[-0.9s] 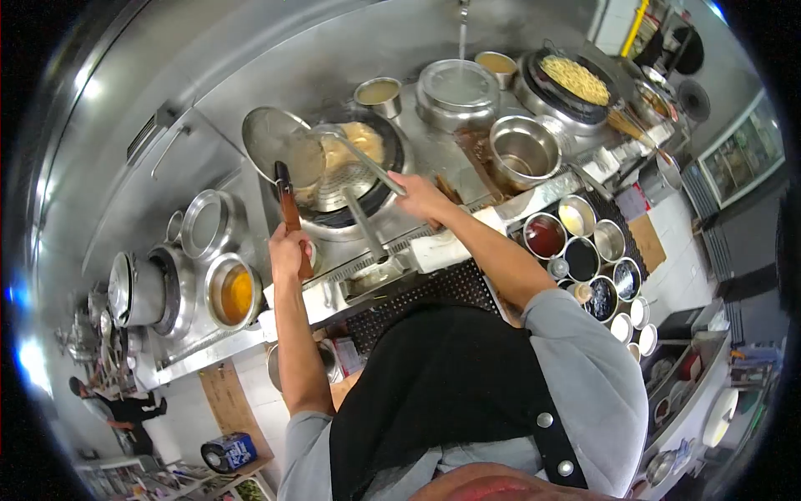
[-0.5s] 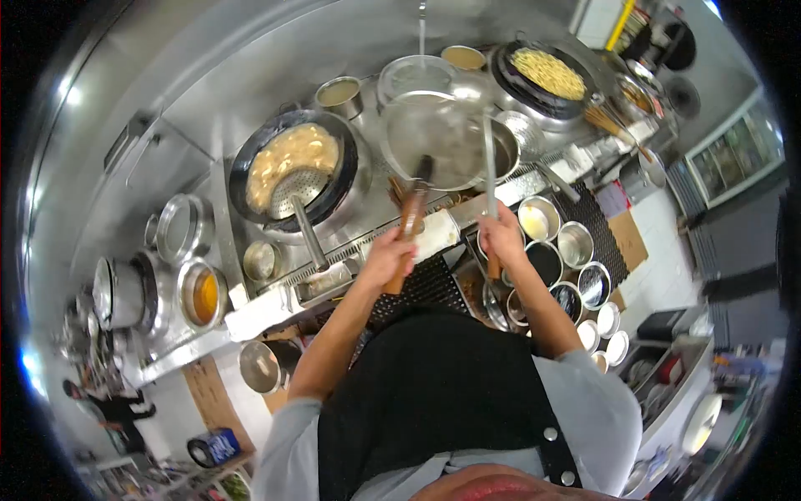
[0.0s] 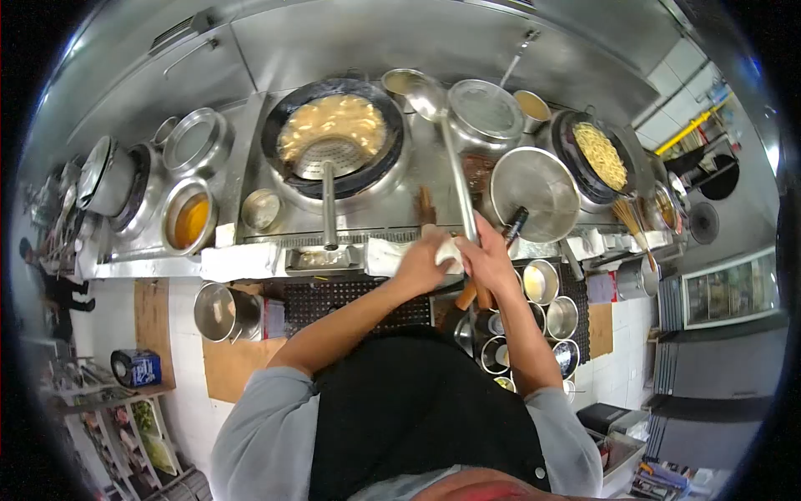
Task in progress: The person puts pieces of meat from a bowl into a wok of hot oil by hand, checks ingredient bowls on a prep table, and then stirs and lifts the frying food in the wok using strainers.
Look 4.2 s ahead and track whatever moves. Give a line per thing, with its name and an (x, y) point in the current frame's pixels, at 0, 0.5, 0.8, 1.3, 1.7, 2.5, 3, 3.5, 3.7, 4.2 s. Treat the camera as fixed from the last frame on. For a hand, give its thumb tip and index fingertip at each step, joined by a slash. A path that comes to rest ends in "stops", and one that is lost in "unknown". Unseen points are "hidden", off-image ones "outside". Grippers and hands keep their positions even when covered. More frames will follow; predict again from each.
long steel ladle with wooden grip: (457, 175) (330, 136) (234, 162) (355, 144) (525, 84) (443, 139) (386, 184) (388, 188) stops
left hand: (448, 258)/(444, 233) (324, 236)/(307, 208) (325, 247)/(326, 229) (317, 244)/(311, 216) (274, 291)/(274, 282) (303, 382)/(303, 386) (331, 434)/(334, 431) (332, 474)/(335, 478) (341, 467)/(336, 465) (263, 349)/(264, 344)
right hand: (458, 238)/(459, 211) (321, 174)/(332, 148) (236, 180)/(237, 182) (347, 175)/(361, 148) (501, 87)/(501, 89) (423, 191)/(428, 190) (368, 228)/(372, 231) (381, 229)/(380, 239) (424, 261)/(424, 242) (396, 222)/(403, 192)

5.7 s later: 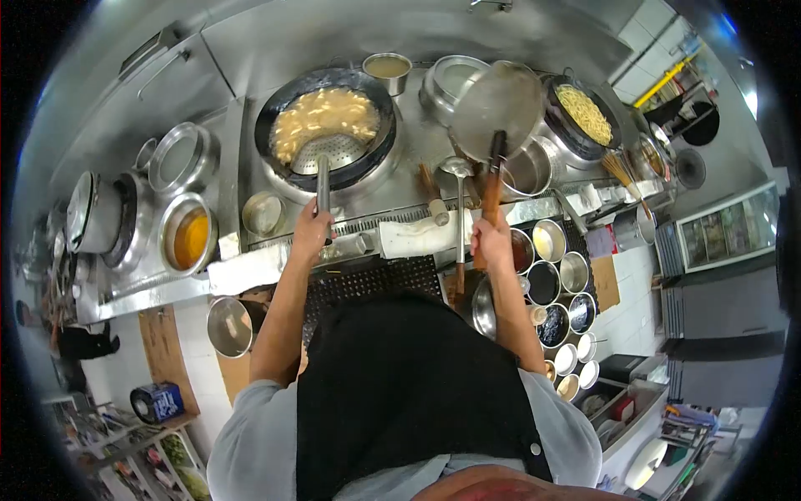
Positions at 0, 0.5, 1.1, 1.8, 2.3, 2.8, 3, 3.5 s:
wire mesh strainer with wooden handle: (498, 119) (320, 92) (271, 88) (307, 80) (282, 91) (295, 85) (283, 96) (274, 119)
perforated steel skimmer: (324, 162) (320, 164) (322, 157) (337, 155) (342, 152) (340, 153) (340, 152) (344, 148)
left hand: (329, 212)/(331, 200) (322, 224)/(316, 203) (303, 158)/(302, 158) (275, 167)/(282, 153) (248, 188)/(254, 162) (268, 171)/(274, 165) (254, 186)/(259, 180) (253, 213)/(255, 211)
right hand: (475, 214)/(478, 210) (351, 178)/(360, 148) (322, 185)/(332, 178) (345, 211)/(359, 179) (347, 215)/(365, 185) (340, 217)/(358, 188) (342, 214)/(360, 187) (339, 207)/(358, 184)

